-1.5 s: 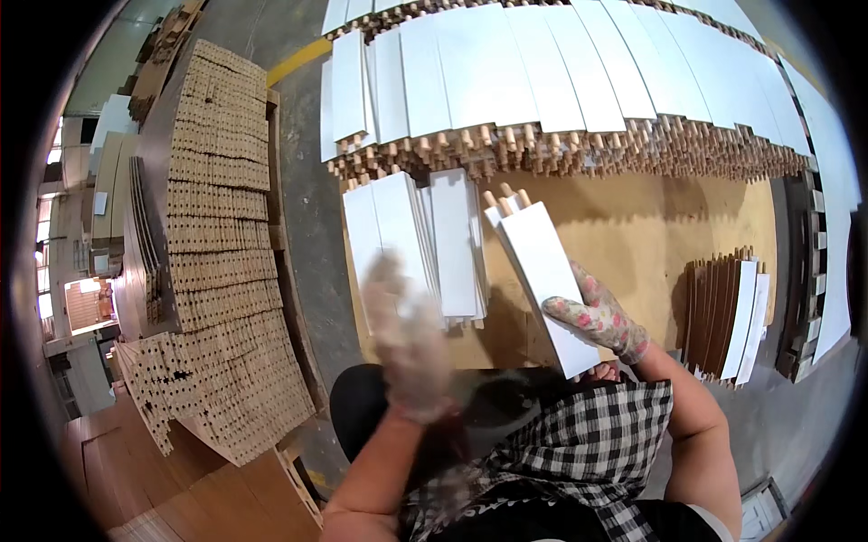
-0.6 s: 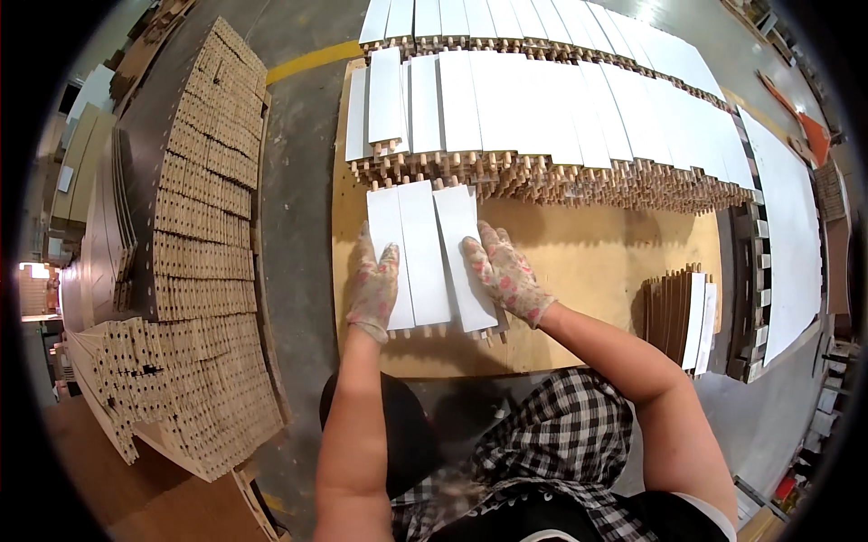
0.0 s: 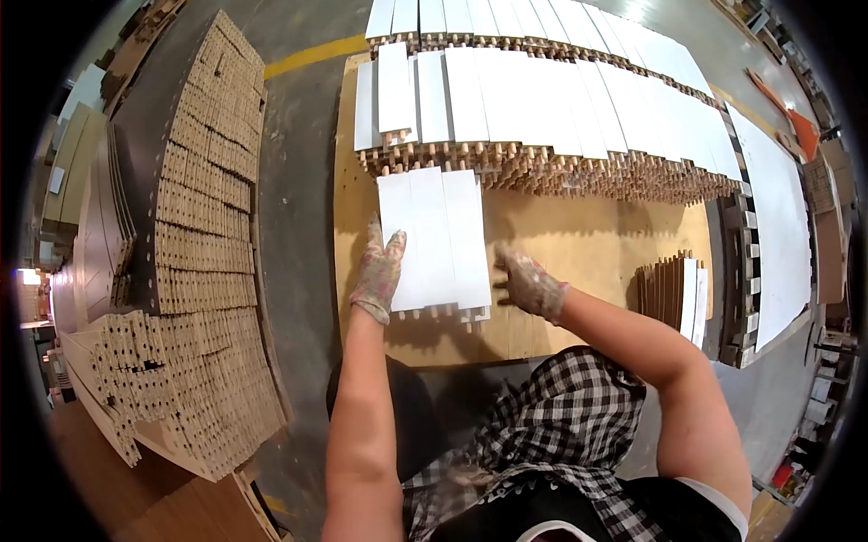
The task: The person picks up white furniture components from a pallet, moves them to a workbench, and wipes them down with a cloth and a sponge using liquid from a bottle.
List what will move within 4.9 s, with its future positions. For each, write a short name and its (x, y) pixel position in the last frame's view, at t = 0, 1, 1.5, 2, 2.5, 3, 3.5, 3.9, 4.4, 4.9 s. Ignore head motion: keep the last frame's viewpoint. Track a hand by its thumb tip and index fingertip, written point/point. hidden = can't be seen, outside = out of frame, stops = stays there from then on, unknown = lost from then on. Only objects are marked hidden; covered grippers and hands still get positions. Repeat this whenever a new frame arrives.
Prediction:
left hand: (395, 234)/(374, 213) (399, 225)/(400, 220) (368, 224)/(383, 226) (354, 278)/(367, 279) (348, 272)/(362, 275) (356, 506)/(365, 494) (411, 512)/(426, 496) unknown
right hand: (492, 258)/(488, 259) (475, 222)/(452, 236) (455, 256)/(453, 235) (444, 254)/(450, 242) (450, 231)/(446, 231) (614, 477)/(609, 476) outside outside unknown

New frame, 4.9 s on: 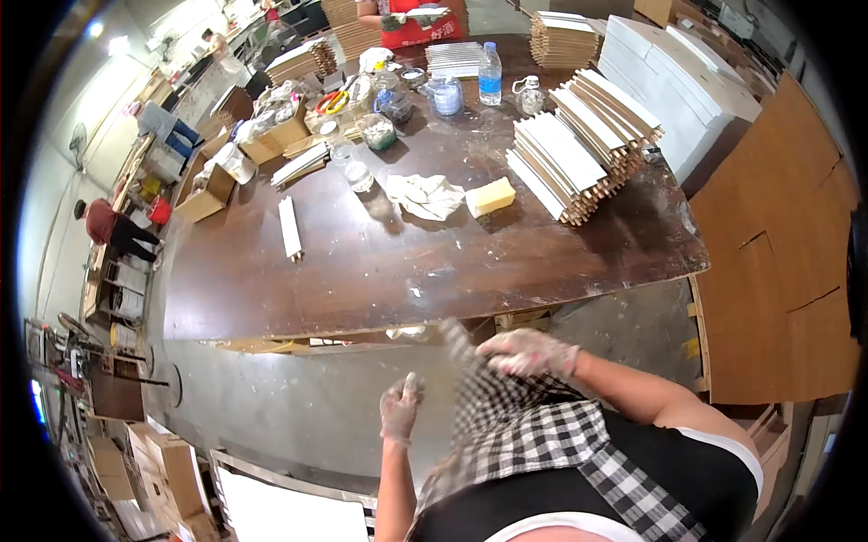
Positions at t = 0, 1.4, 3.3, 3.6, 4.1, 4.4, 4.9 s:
white cloth: (426, 196) (398, 250) (414, 156) (401, 223) (432, 205) (443, 194) (349, 241)
clear bottle with white cap: (366, 190) (366, 190) (369, 194) (350, 218) (369, 193) (384, 180) (368, 178)
left hand: (413, 378)/(420, 383) (322, 251)/(294, 229) (368, 217)/(362, 191) (342, 239)/(343, 213) (368, 216)/(368, 185) (406, 197)/(390, 176) (322, 260)/(288, 243)
right hand: (499, 362)/(481, 358) (388, 239)/(385, 229) (404, 151)/(409, 127) (401, 201)/(401, 189) (440, 179)/(436, 173) (449, 167)/(442, 163) (340, 226)/(342, 211)

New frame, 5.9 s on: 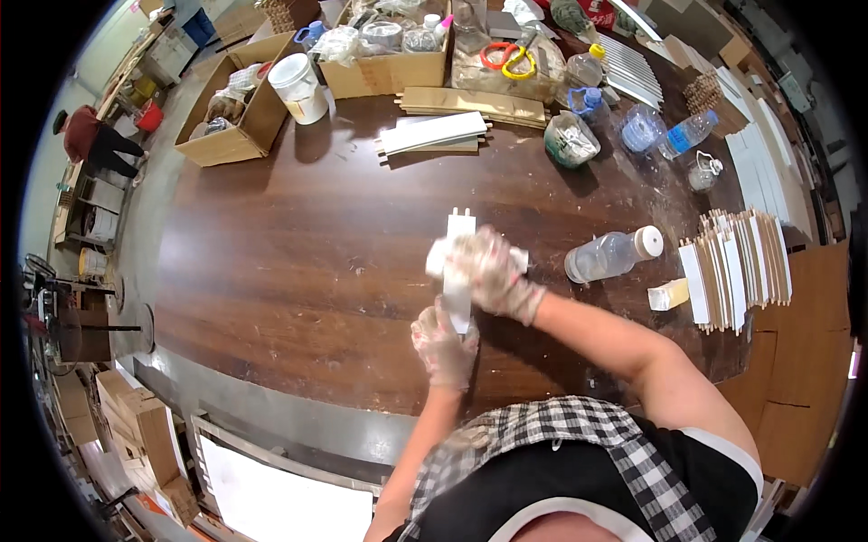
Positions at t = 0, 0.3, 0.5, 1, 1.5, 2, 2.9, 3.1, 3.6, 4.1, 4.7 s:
narrow white slat with dowels: (458, 272) (463, 270) (457, 273) (459, 273) (456, 274) (459, 268) (456, 274) (467, 290) (426, 257) (400, 261) (436, 312)
white cloth: (461, 259) (479, 193) (457, 256) (467, 243) (471, 296) (475, 308) (536, 318) (492, 329) (485, 294) (496, 307) (495, 311)
left hand: (469, 322)/(438, 300) (472, 320)/(443, 297) (467, 320)/(432, 296) (468, 317)/(420, 295) (467, 319)/(417, 291) (463, 244)/(458, 231) (458, 283)/(432, 251) (437, 299)/(455, 279) (442, 328)/(453, 310) (385, 273)/(410, 236) (415, 307)/(440, 298)
right hand: (462, 269)/(449, 254) (474, 190)/(469, 176) (452, 273)/(436, 257) (456, 263)/(446, 249) (457, 314)/(442, 301) (463, 320)/(444, 319) (534, 307)/(535, 288) (482, 348)/(479, 327) (475, 286)/(468, 265) (488, 301)/(482, 280) (495, 315)/(486, 299)

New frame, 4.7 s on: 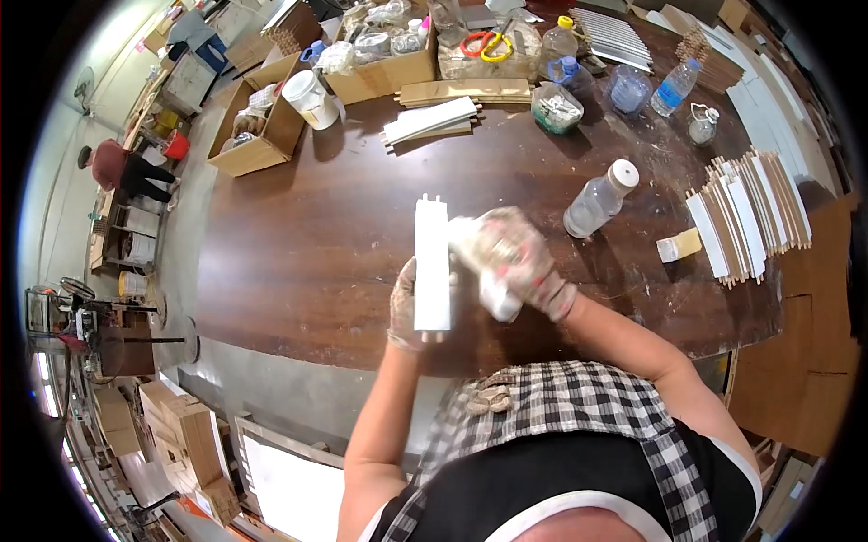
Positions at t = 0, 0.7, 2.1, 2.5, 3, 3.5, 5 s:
narrow white slat with dowels: (433, 267) (443, 291) (477, 273) (485, 268) (452, 262) (462, 262) (462, 262)
white cloth: (484, 260) (453, 359) (598, 332) (634, 331) (608, 328) (619, 355) (679, 327)
clear bottle with white cap: (599, 199) (599, 199) (599, 199) (599, 199) (599, 199) (580, 197) (609, 165)
yellow sponge: (679, 245) (679, 245) (679, 245) (679, 245) (679, 245) (679, 245) (627, 241)
left hand: (415, 266)/(438, 257) (428, 280)/(456, 270) (481, 285)/(492, 262) (477, 300)/(485, 264) (457, 284)/(424, 258) (581, 226)/(549, 181) (619, 254)/(611, 214)
right hand: (485, 264)/(474, 249) (460, 383)/(443, 378) (593, 320)/(592, 306) (630, 320)/(625, 306) (606, 324)/(599, 302) (620, 354)/(626, 344) (677, 308)/(669, 303)

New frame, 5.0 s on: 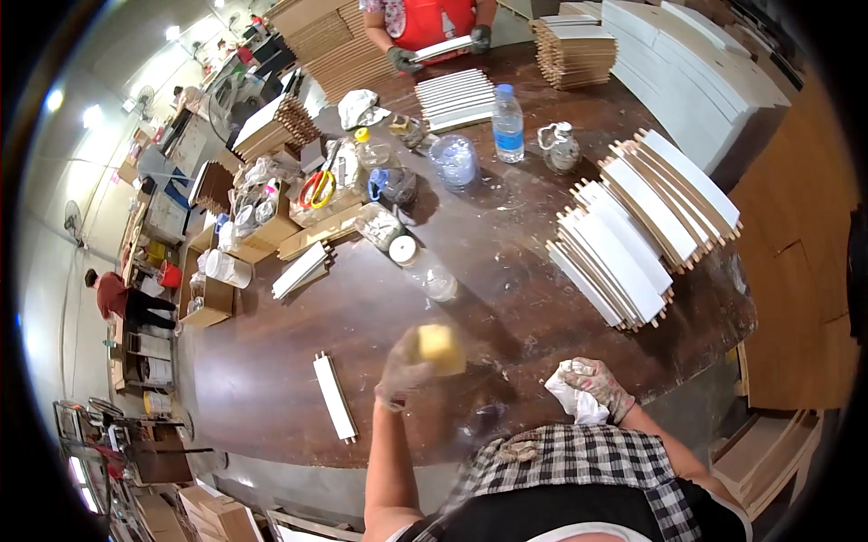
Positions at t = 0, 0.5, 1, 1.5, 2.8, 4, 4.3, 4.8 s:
white cloth: (575, 394) (560, 385) (551, 383) (556, 380) (493, 186) (487, 184) (485, 162) (485, 155)
yellow sponge: (439, 348) (357, 216) (371, 210) (378, 206) (385, 332) (451, 265) (461, 256) (455, 246)
left hand: (439, 360)/(432, 320) (364, 229)/(343, 207) (376, 222)/(353, 208) (391, 286)/(379, 273) (370, 342)/(373, 325) (440, 280)/(454, 248) (457, 266)/(459, 241) (452, 256)/(450, 233)
right hand: (565, 377)/(560, 371) (551, 367)/(547, 360) (540, 367)/(535, 362) (542, 368)/(539, 358) (448, 170)/(438, 139) (443, 177)/(448, 149) (449, 174)/(443, 127) (453, 167)/(445, 133)

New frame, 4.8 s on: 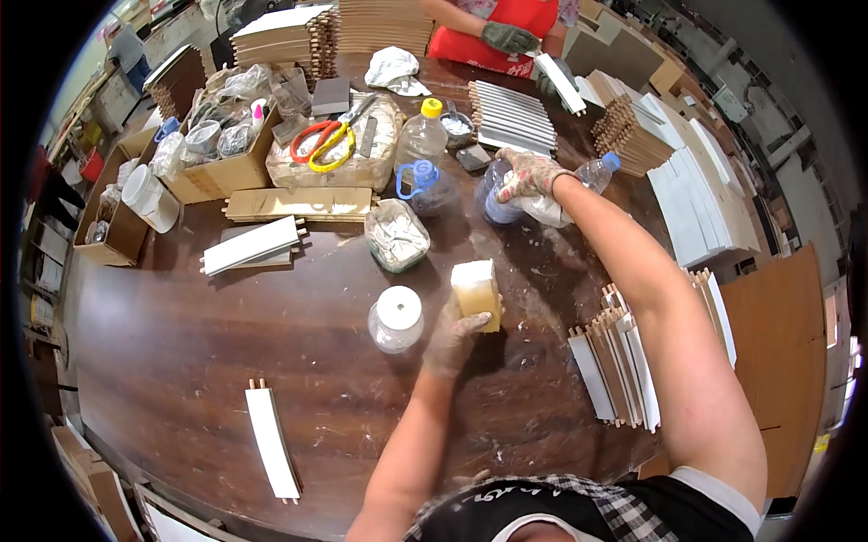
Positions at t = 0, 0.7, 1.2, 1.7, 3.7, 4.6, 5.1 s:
white cloth: (540, 205) (587, 280) (582, 285) (551, 220) (562, 254) (587, 287) (612, 296)
yellow sponge: (476, 295) (463, 294) (502, 338) (507, 308) (501, 271) (499, 260) (519, 267)
clear blue plastic cover: (500, 191) (514, 251) (489, 271) (432, 279) stops
small cup of white paste: hidden (512, 197) (512, 197) (507, 195) (507, 226) stops
small putty knife: hidden hidden hidden hidden (533, 216) (535, 249) (558, 243)
left hand: (490, 318)/(486, 284) (477, 314)/(470, 280) (501, 367)/(521, 313) (520, 330)/(514, 290) (495, 294)/(487, 255) (506, 269)/(491, 245) (513, 281)/(503, 250)
right hand: (502, 201)/(502, 156) (552, 268)/(546, 256) (547, 287)/(512, 277) (522, 192)/(509, 171) (536, 223)/(530, 224) (562, 259)/(552, 257) (591, 257)/(581, 254)

